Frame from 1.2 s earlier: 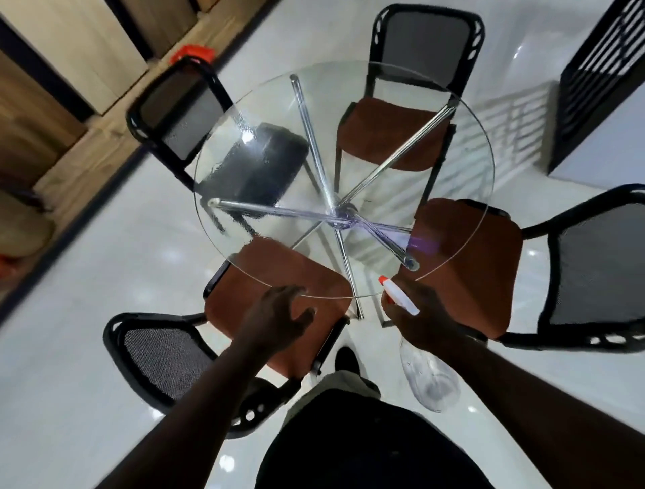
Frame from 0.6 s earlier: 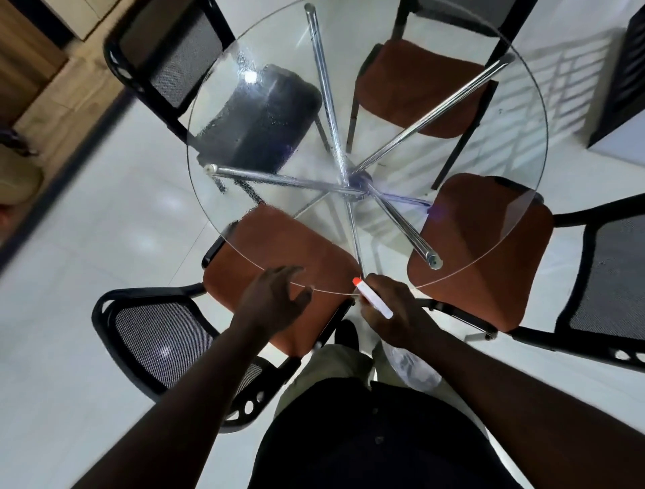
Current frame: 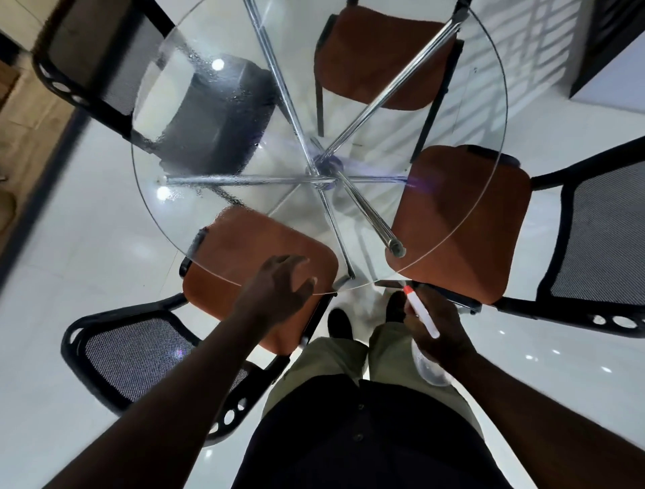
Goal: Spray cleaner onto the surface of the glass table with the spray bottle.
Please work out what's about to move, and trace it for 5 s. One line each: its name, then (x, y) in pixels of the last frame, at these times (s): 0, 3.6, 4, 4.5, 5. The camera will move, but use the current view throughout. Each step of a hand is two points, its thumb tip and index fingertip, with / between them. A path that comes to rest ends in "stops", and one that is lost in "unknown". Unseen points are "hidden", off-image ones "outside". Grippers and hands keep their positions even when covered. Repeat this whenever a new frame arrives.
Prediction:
clear spray bottle with white and red trigger head: (427, 343) (367, 309) (418, 333) outside outside
left hand: (312, 280)/(304, 260) (260, 273)/(252, 249) (309, 261)/(303, 231) outside outside
right hand: (415, 312)/(407, 304) (344, 274)/(343, 274) (392, 281)/(392, 277) outside outside

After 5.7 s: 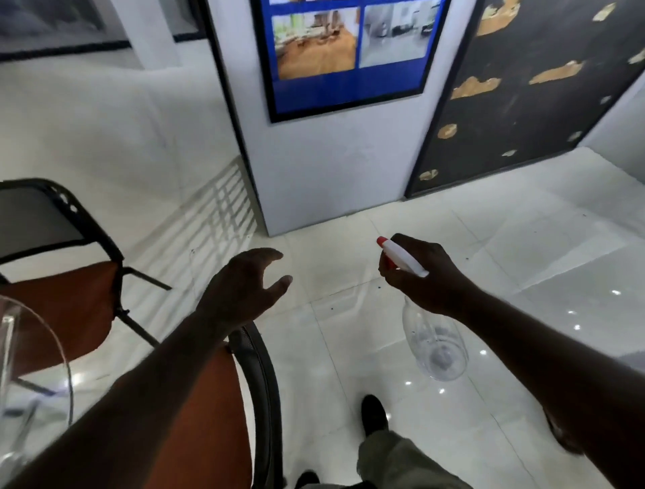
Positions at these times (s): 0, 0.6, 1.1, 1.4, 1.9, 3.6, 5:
clear spray bottle with white and red trigger head: (426, 315) (310, 209) (220, 189) (168, 185) (111, 216) (19, 266) outside
left hand: (291, 276)/(280, 251) (211, 249)/(190, 246) (136, 232)/(114, 240) (100, 248)/(75, 260) (76, 275)/(59, 302) outside outside
right hand: (387, 269)/(390, 269) (266, 203)/(271, 198) (185, 197)/(181, 196) (140, 200)/(134, 200) (81, 234)/(71, 235) outside outside

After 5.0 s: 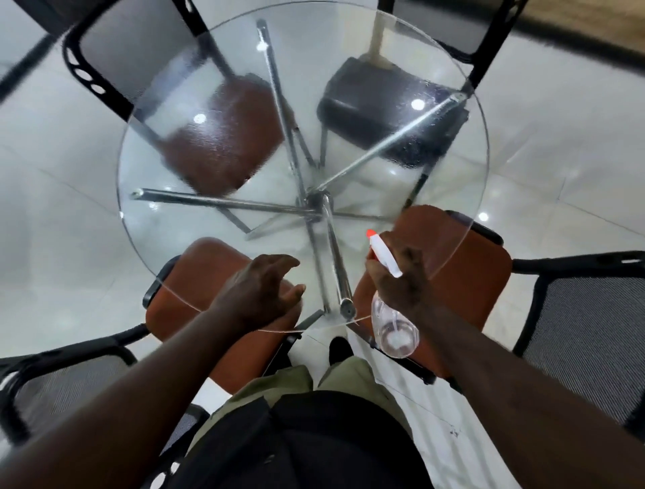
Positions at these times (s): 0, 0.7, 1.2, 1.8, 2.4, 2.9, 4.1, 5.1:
clear spray bottle with white and red trigger head: (391, 300) (280, 321) (224, 361) (218, 365) (316, 388) (288, 315) (412, 280) hidden
left hand: (300, 289)/(293, 262) (200, 320)/(197, 294) (172, 338)/(171, 317) (163, 342)/(161, 321) (218, 338)/(213, 313) (200, 290)/(195, 259) (282, 236)/(275, 193) unknown
right hand: (377, 258)/(380, 263) (268, 277)/(261, 279) (206, 332)/(210, 314) (204, 335)/(206, 330) (305, 355)/(310, 354) (267, 257)/(269, 258) (402, 201)/(403, 189) unknown

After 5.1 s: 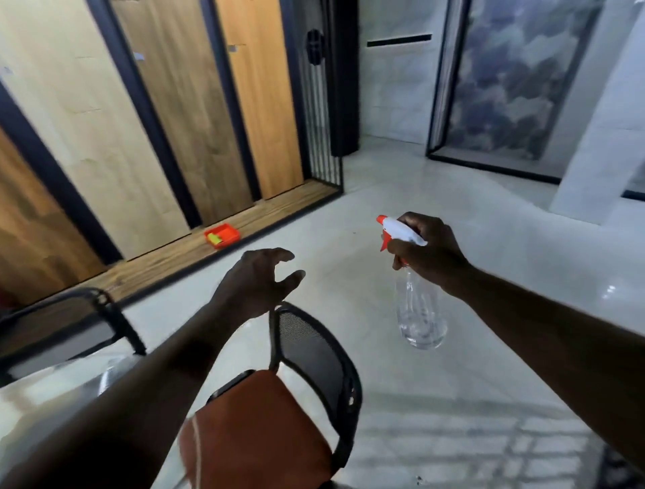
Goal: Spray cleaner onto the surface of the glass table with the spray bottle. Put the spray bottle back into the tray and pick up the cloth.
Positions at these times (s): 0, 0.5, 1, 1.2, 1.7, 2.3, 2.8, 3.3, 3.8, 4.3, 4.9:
clear spray bottle with white and red trigger head: (415, 287) (489, 204) (404, 164) (375, 148) (317, 145) (248, 136) (229, 141) (216, 168) (218, 205) (217, 217) (217, 218)
left hand: (312, 268)/(299, 254) (406, 191)/(391, 182) (353, 163)/(340, 158) (330, 149)/(317, 149) (289, 152)/(278, 153) (229, 145)/(219, 143) (209, 143)/(202, 144) (199, 170)/(195, 174) (207, 206)/(205, 210) (211, 219)/(209, 222) (209, 225)/(208, 229)
right hand: (393, 242)/(397, 242) (464, 171)/(473, 178) (385, 143)/(388, 145) (357, 126)/(359, 130) (303, 132)/(308, 140) (240, 124)/(244, 128) (222, 131)/(223, 135) (215, 165)/(214, 165) (216, 202)/(216, 202) (216, 215)/(217, 215) (213, 234)/(218, 235)

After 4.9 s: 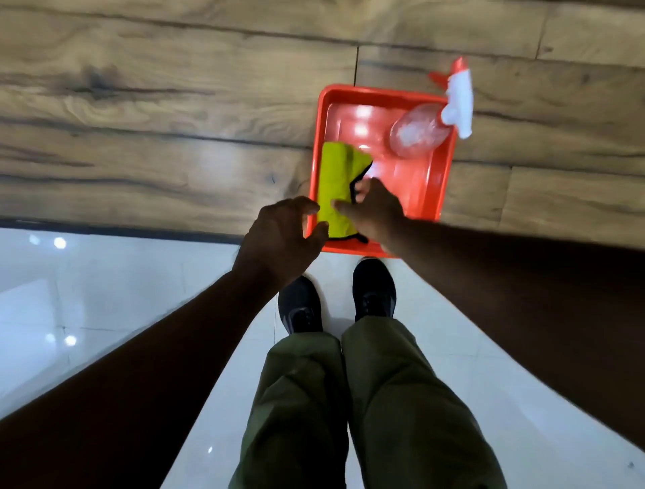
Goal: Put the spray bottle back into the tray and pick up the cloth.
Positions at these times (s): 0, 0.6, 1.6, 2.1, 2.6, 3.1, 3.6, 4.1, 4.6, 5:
left hand: (328, 223)/(319, 208) (250, 283)/(246, 260) unknown
right hand: (332, 201)/(357, 190) (342, 201)/(349, 177) unknown

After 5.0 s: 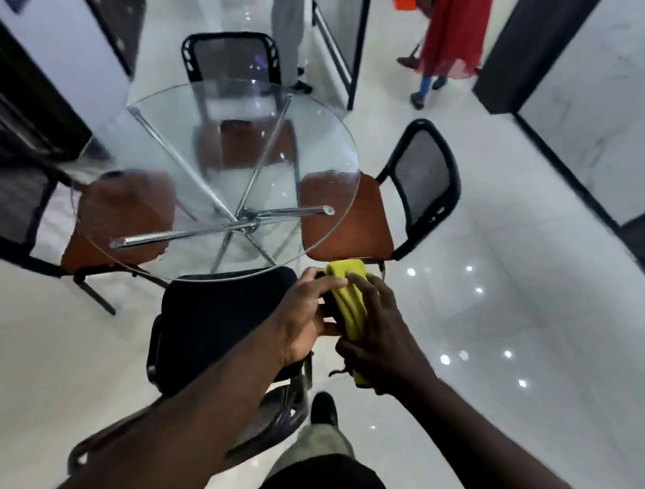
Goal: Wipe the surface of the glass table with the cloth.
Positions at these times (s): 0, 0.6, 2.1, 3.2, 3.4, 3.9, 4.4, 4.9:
yellow cloth with black trim: (350, 308) (299, 235) (260, 230) (226, 225) (233, 241) (245, 229) (244, 211) (222, 204)
left hand: (349, 282)/(346, 277) (254, 262)/(255, 265) (239, 278)/(242, 274) (239, 279)/(242, 275) (239, 279)/(243, 275) (240, 278)/(242, 273) (239, 276)/(238, 276) (237, 277)/(205, 259)
right hand: (340, 344)/(350, 275) (301, 248)/(279, 218) (253, 246)/(232, 237) (212, 236)/(192, 224) (227, 258)/(202, 257) (234, 245)/(213, 234) (228, 220)/(212, 208) (214, 215)/(194, 207)

